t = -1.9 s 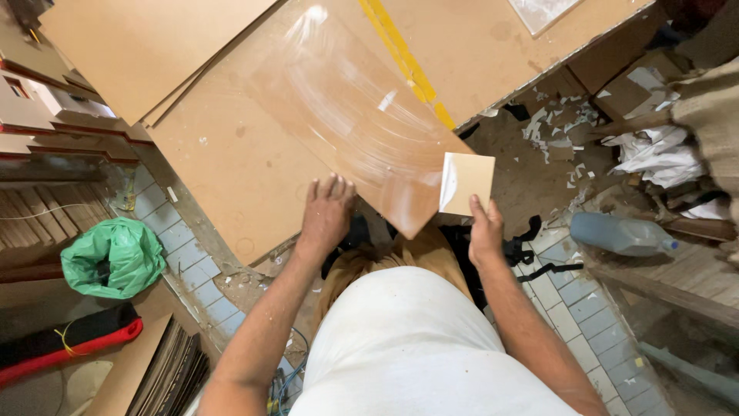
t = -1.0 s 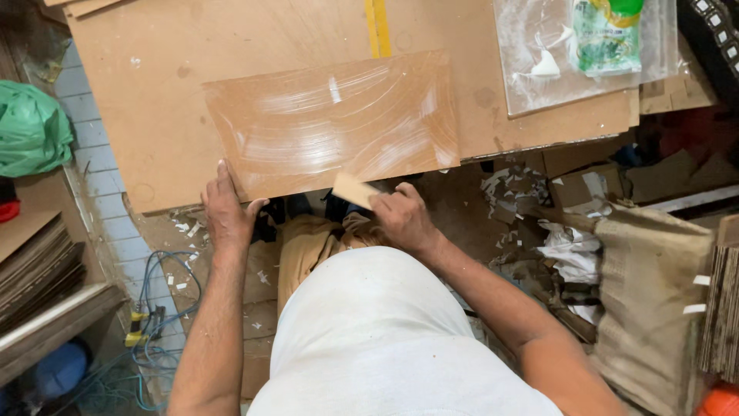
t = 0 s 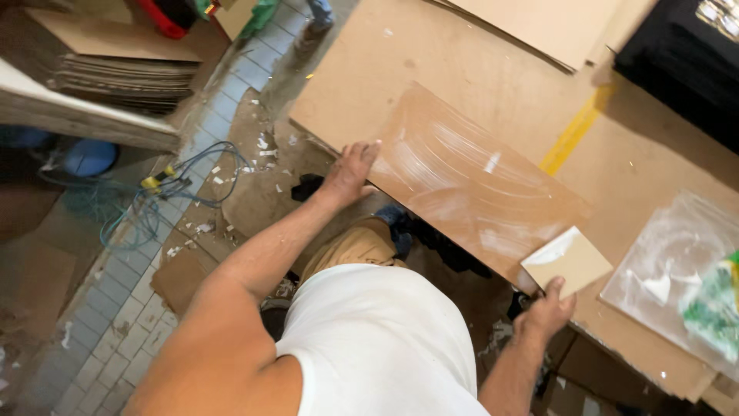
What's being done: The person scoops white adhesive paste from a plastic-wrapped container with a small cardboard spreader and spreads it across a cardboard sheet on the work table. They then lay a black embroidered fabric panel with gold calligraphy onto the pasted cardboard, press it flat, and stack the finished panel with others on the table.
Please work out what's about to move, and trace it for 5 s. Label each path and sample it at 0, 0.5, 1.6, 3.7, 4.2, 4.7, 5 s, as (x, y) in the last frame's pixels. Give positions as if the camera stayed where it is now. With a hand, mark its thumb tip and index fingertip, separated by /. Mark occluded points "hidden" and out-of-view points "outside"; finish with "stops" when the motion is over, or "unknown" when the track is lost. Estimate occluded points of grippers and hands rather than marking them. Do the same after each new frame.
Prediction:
small cardboard spreader: (566, 262) (558, 246) (588, 282) stops
rectangular brown cardboard sheet: (476, 187) (451, 163) (449, 143) stops
black fabric panel with gold calligraphy: hidden hidden outside hidden hidden outside (500, 373)
left hand: (374, 190)/(378, 140) (379, 132)/(357, 107) (514, 229)/(502, 227) (651, 270)/(634, 258) (611, 382)/(652, 370) (594, 399)/(592, 381) outside
right hand: (558, 276)/(560, 268) (563, 256)/(559, 246) outside unknown

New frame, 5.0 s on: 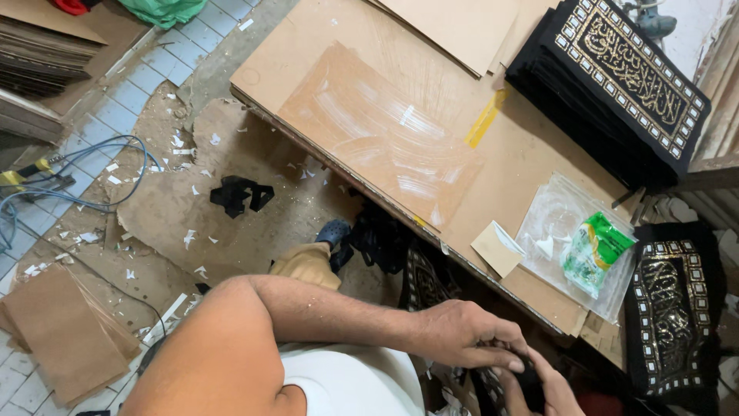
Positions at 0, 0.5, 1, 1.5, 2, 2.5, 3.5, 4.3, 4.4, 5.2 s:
black fabric panel with gold calligraphy: (445, 318) (453, 343) (382, 236) (381, 145) (387, 133) (387, 133) (388, 124) (378, 127) stops
left hand: (514, 369)/(521, 348) (375, 274)/(380, 260) (277, 174)/(277, 165) (316, 45)/(317, 46) (339, 38)/(337, 41) (334, 40)/(333, 42) (334, 25)/(328, 24) (303, 62)/(298, 56) (305, 63)/(298, 57) (310, 61)/(305, 58)
right hand: (501, 363)/(520, 341) (530, 362)/(534, 356) (499, 283)/(506, 281) (490, 185)/(487, 187) (490, 154)/(493, 157) (490, 163)/(490, 166) (494, 162)/(492, 166) (483, 182)/(480, 184) (485, 182)/(481, 182) (494, 185)/(475, 175)

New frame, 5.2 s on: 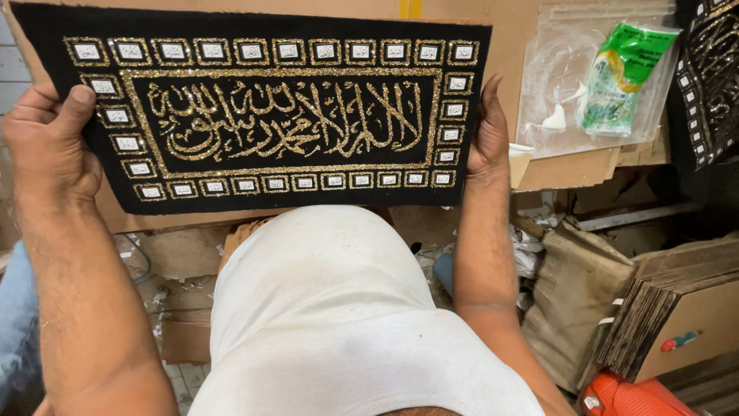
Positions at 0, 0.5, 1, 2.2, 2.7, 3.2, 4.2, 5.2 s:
black fabric panel with gold calligraphy: (281, 117) (286, 117) (286, 108) (296, 160) (300, 159) (301, 146) (273, 134) (269, 147)
left hand: (90, 93)/(79, 89) (88, 87)/(78, 84) (140, 83)/(65, 42) (278, 239)/(229, 175) (277, 242)/(226, 177) (261, 219)/(211, 169) (186, 146)/(116, 104) (258, 210)/(246, 214)
right hand: (489, 78)/(453, 74) (489, 82)/(466, 75) (425, 86)/(447, 71) (367, 222)/(379, 164) (368, 228)/(378, 171) (364, 201)/(370, 155) (316, 105)/(358, 39) (392, 133)/(388, 95)

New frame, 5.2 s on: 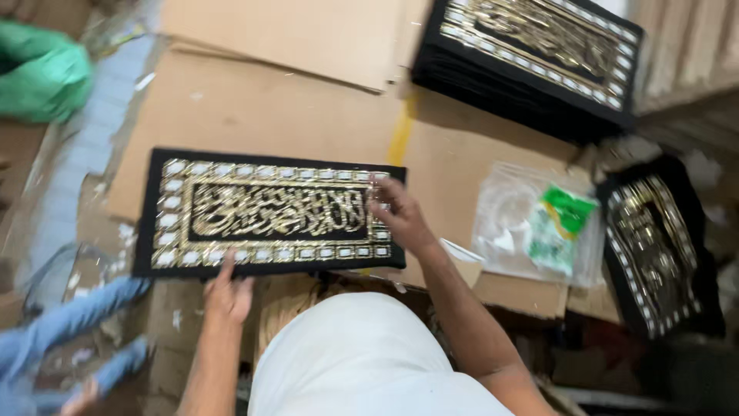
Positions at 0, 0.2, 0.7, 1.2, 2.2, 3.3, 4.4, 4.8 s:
small cardboard spreader: (463, 263) (463, 263) (463, 263) (463, 263) (463, 263) (463, 263) (549, 293) (500, 245)
rectangular brown cardboard sheet: (277, 273) (328, 239) (527, 105) hidden hidden hidden hidden hidden
black fabric panel with gold calligraphy: (277, 213) (283, 216) (415, 157) (565, 29) (543, 36) (501, 37) hidden hidden
rectangular brown cardboard sheet: (283, 35) (283, 35) (283, 35) (283, 35) (283, 35) (306, 29) (306, 189) (301, 205)
left hand: (246, 255)/(233, 259) (247, 260)/(243, 246) (396, 240)/(388, 211) (269, 185)/(273, 176) outside (377, 86)/(364, 32) (336, 239)/(337, 221) (318, 257)/(313, 221)
right hand: (372, 207)/(376, 182) (373, 296)/(365, 290) (463, 222)/(459, 213) (581, 88)/(580, 95) (444, 135)/(459, 130) (439, 140)/(457, 139) (539, 298)/(540, 294) (501, 264)/(508, 252)

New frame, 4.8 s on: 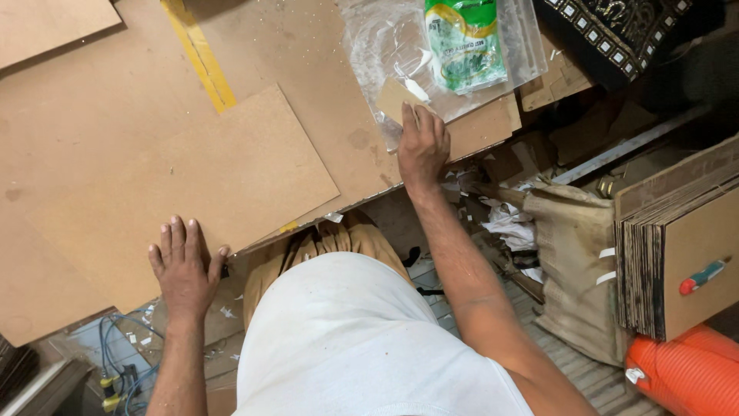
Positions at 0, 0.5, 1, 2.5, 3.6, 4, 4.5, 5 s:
small cardboard spreader: (398, 102) (393, 175) (246, 240) (271, 298) (156, 348) (159, 302) (290, 286) (319, 213)
rectangular brown cardboard sheet: (191, 196) (191, 184) (248, 177) (199, 202) (210, 193) (214, 188) (205, 191) (220, 181)
left hand: (226, 248)/(190, 221) (148, 234)/(109, 216) (123, 257)/(93, 220) (161, 303)/(151, 299) (142, 272)/(115, 232) (140, 274)/(114, 234) (167, 305)/(158, 283) (95, 280)/(69, 260)
right hand: (410, 124)/(408, 105) (406, 177)/(393, 170) (261, 259)/(256, 245) (275, 314)/(274, 301) (185, 347)/(181, 339) (178, 314)/(182, 308) (296, 295)/(294, 282) (328, 226)/(325, 215)

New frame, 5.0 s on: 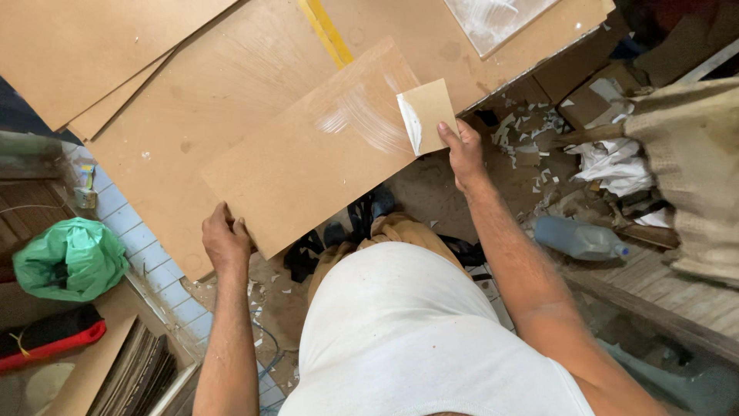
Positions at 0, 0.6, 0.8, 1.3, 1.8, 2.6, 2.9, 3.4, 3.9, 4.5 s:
small cardboard spreader: (427, 117) (384, 186) (417, 116) (283, 216) (389, 110) (257, 213) (305, 243) (382, 214) (320, 262) (289, 262)
rectangular brown cardboard sheet: (318, 150) (322, 150) (322, 157) (307, 158) (314, 157) (313, 159) (315, 158) (303, 168) (313, 163) (308, 157)
left hand: (242, 219)/(223, 201) (247, 221)/(214, 175) (251, 223)/(215, 168) (254, 222)/(213, 168) (252, 223)/(214, 166) (242, 208)/(217, 166) (243, 208)/(217, 166) (280, 236)/(271, 236) (282, 213)/(268, 173) (272, 209)/(269, 177)
right hand: (439, 122)/(433, 118) (400, 196)/(393, 180) (418, 132)/(420, 120) (297, 236)/(294, 227) (378, 108)/(386, 115) (271, 222)/(273, 214) (312, 253)/(313, 249) (387, 227)/(384, 220) (341, 265)/(323, 255) (313, 259)/(310, 253)

